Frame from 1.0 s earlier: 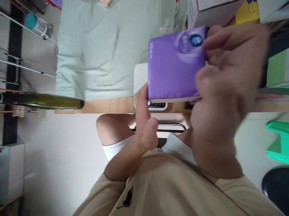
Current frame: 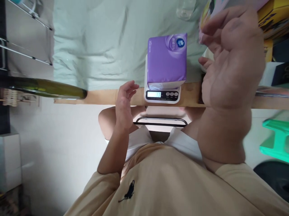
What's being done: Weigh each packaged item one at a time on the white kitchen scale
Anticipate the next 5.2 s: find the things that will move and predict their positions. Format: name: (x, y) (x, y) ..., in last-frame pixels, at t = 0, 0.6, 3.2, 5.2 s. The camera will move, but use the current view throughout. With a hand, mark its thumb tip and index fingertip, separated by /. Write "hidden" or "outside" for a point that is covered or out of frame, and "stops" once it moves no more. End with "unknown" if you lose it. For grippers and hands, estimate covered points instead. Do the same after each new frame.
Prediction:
purple tissue pack: (167, 60) (167, 60) (89, 88) (89, 85)
left hand: (124, 95)/(134, 83) (132, 88)/(143, 77) (102, 102)/(79, 100) outside
right hand: (216, 31)/(203, 34) (202, 47)/(194, 47) (122, 110)/(121, 95) unknown

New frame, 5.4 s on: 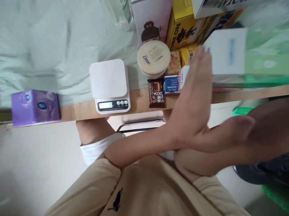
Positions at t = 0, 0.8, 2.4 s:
green and white toothpaste box: (253, 57) (45, 91) (77, 86)
left hand: (244, 143)/(190, 130) (27, 113)/(43, 90) unknown

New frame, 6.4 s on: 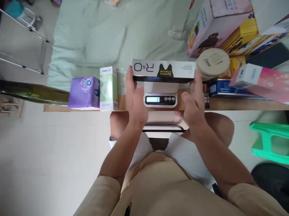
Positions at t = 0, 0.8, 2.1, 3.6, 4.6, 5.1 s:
black and silver R&O toothpaste box: (163, 70) (165, 72) (164, 81) (103, 85) stops
pink and white toothpaste box: (262, 82) (262, 82) (262, 82) (262, 82) (272, 79) (225, 89)
left hand: (138, 84)/(132, 67) (129, 121)/(130, 117) (144, 110)/(146, 91) (124, 129)/(122, 123) outside (207, 136)/(205, 93)
right hand: (182, 96)/(195, 67) (186, 99)/(196, 77) (181, 100)/(190, 74) (207, 124)/(200, 114) unknown

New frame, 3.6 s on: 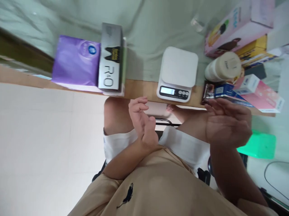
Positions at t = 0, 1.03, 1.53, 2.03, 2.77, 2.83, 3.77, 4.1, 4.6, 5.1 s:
pink and white toothpaste box: (259, 94) (272, 88) (275, 88) (190, 60) (190, 62) (190, 62) (190, 62) (191, 60) (190, 60) (202, 34)
left hand: (154, 117)/(148, 110) (283, 93)/(277, 90) (265, 128)/(267, 87) (171, 61)/(162, 49) (151, 102)/(147, 85) (148, 107)/(145, 91) (157, 98)/(154, 79) (165, 76)/(160, 51) (164, 76)/(162, 50) (165, 124)/(149, 60)

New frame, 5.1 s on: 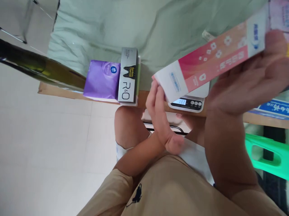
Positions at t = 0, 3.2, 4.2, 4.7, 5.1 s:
pink and white toothpaste box: (212, 59) (125, 64) stops
blue Yunnan Baiyao toothpaste box: (271, 110) (271, 110) (271, 110) (283, 107) outside
left hand: (178, 142)/(163, 86) (163, 144)/(138, 111) (259, 117)/(248, 95) (276, 130)/(268, 104) outside
right hand: (275, 63)/(262, 37) (256, 132)/(247, 120) (284, 128)/outside unknown

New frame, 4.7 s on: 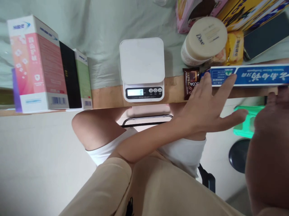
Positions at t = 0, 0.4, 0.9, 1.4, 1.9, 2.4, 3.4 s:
blue Yunnan Baiyao toothpaste box: (251, 76) (259, 60) (125, 41) (135, 45) (131, 44) (131, 44) (138, 49)
left hand: (243, 108)/(234, 76) (235, 136)/(238, 60) (60, 88)/(53, 35) (83, 82)/(85, 47) (82, 89)/(76, 66) (84, 81)/(78, 58) (90, 70)/(91, 51)

